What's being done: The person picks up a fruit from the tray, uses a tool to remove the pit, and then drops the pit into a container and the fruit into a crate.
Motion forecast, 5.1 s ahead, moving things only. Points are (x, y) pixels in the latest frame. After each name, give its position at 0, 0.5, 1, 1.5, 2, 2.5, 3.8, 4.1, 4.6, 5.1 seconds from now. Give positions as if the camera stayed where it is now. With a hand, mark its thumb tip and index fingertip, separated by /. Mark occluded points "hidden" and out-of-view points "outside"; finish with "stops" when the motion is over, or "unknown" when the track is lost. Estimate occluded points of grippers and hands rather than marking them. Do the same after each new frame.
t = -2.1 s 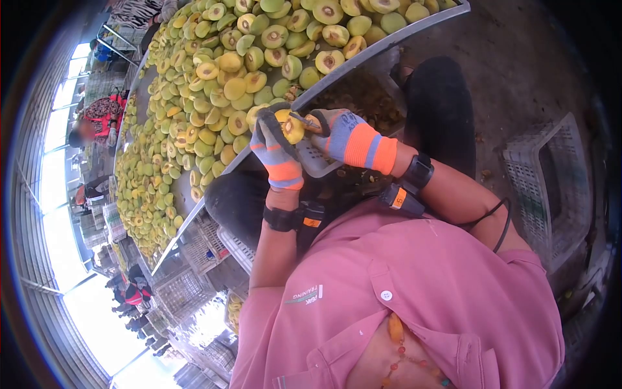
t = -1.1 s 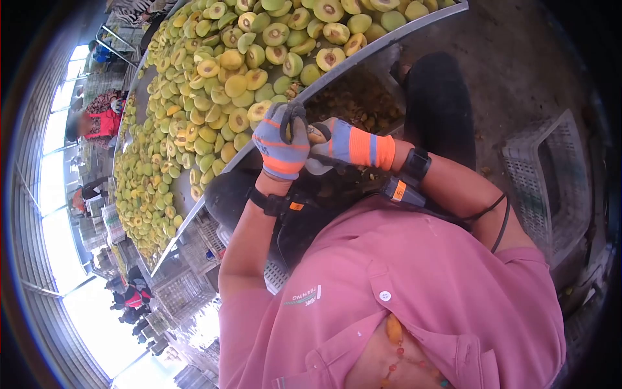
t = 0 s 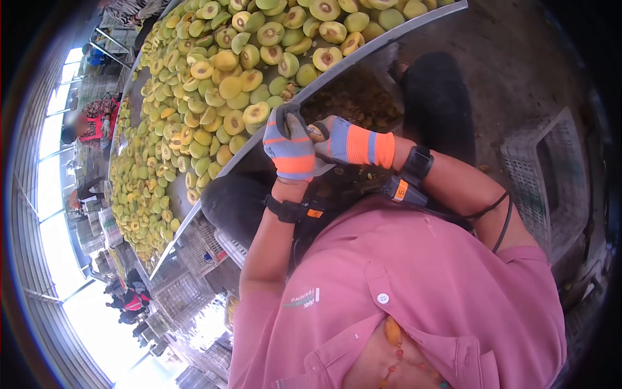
wooden-handled pitting tool: (317, 132) (313, 145) (317, 160) (324, 120) (316, 128) (335, 114) (319, 128) (313, 135) (322, 127) (318, 116)
yellow peach half: (294, 124) (301, 138) (305, 141) (268, 142) (202, 227) hidden hidden hidden hidden hidden
peach pit: hidden hidden hidden (314, 109) (307, 111) (342, 91) (310, 105) (305, 121) hidden hidden
left hand: (292, 112)/(298, 109) (295, 120)/(306, 125) (299, 133)/(308, 126) (243, 135)/(262, 124) (193, 225)/(192, 217) (198, 185)/(192, 178) (261, 109)/(256, 93) (297, 123)/(305, 110) (302, 122)/(306, 106) (243, 79)/(223, 72)
right hand: (310, 149)/(316, 153) (314, 163)/(323, 167) (324, 180)/(325, 184) (314, 135)/(319, 136) (302, 122)/(304, 128) (318, 102)/(321, 109) (305, 119)/(304, 127) (304, 153)/(305, 157) (311, 139)/(315, 146) (309, 126)/(311, 128)

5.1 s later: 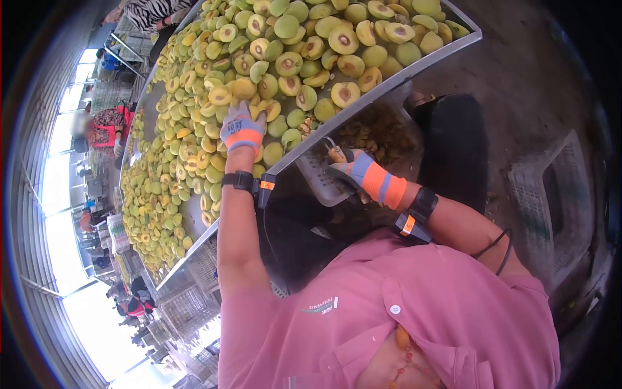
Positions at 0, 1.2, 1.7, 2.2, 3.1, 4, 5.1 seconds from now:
wooden-handled pitting tool: (336, 155) (331, 179) (334, 156) (335, 162) (339, 132) (340, 135) (384, 113)
yellow-green peach half: hidden (303, 162) (274, 173) hidden hidden hidden hidden
left hand: (262, 110)/(242, 102) (311, 163)/(304, 155) (279, 169)/(280, 167) (221, 203)/(211, 203) (308, 141)/(302, 128) (321, 176)/(317, 158) (350, 174)/(340, 167)
right hand: (328, 166)/(329, 165) (324, 196)/(318, 189) (332, 164)/(325, 173) (326, 171)/(325, 177) (327, 146)/(323, 130) (333, 155)/(326, 143) (372, 117)/(365, 121)

